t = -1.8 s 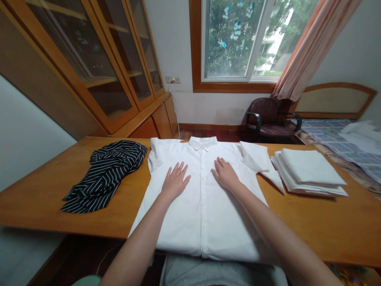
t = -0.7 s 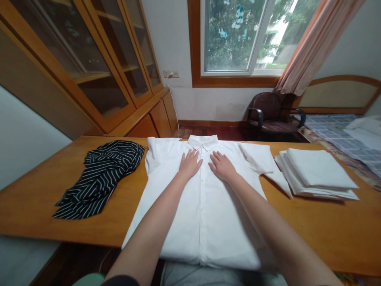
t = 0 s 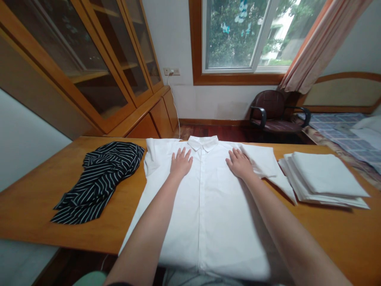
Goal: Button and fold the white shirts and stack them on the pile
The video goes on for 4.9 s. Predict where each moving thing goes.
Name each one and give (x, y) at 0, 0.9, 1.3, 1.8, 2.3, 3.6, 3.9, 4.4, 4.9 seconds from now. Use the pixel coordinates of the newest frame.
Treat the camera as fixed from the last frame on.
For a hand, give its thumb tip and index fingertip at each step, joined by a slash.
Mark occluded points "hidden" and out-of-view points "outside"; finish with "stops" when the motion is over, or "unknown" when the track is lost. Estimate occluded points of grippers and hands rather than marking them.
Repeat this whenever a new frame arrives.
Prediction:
white button-up shirt: (200, 197) (200, 197) (200, 197) (200, 197) (199, 198) (199, 209) stops
left hand: (191, 157)/(190, 150) (195, 158)/(200, 149) (196, 154)/(202, 148) (196, 153)/(197, 146) (195, 154)/(198, 152) (190, 151)/(195, 147) (191, 152)/(195, 149) (193, 150)/(192, 151) (189, 153)/(192, 148)
right hand: (228, 159)/(231, 152) (206, 163)/(202, 155) (207, 165)/(202, 157) (207, 168)/(204, 159) (208, 168)/(205, 160) (202, 158)/(202, 153) (200, 157)/(200, 156) (202, 157)/(201, 159) (212, 150)/(210, 147)

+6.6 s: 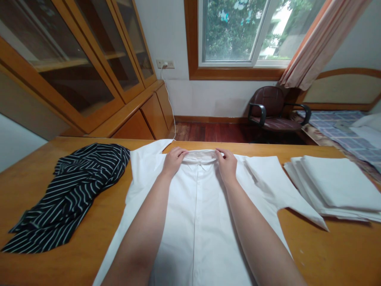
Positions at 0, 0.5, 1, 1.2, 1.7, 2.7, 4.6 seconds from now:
left hand: (187, 152)/(188, 154) (185, 152)/(186, 152) (191, 158)/(192, 150) (191, 158)/(191, 148) (191, 157)/(191, 147) (188, 154)/(190, 144) (194, 174)/(195, 162)
right hand: (218, 150)/(216, 150) (217, 153)/(216, 146) (201, 163)/(204, 154) (202, 162)/(206, 152) (202, 162)/(207, 152) (227, 181)/(226, 169) unknown

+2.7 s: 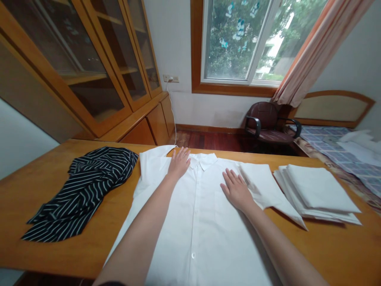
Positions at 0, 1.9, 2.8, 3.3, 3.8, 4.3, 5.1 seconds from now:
white button-up shirt: (195, 219) hidden (188, 214) (188, 214) (190, 214) stops
left hand: (190, 160)/(191, 151) (194, 178)/(195, 167) (185, 174)/(188, 168) (184, 169)/(189, 165) (211, 188)/(211, 189) (218, 215)/(215, 204) (201, 196)/(197, 194)

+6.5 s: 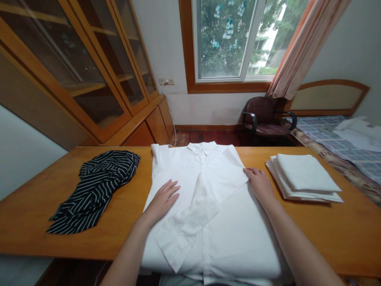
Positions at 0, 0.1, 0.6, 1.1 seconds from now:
left hand: (178, 195)/(181, 189) (181, 195)/(184, 186) (187, 189)/(189, 178) (189, 183)/(191, 173)
right hand: (252, 178)/(245, 170) (253, 178)/(246, 170) (223, 176)/(221, 169) (225, 172)/(227, 163)

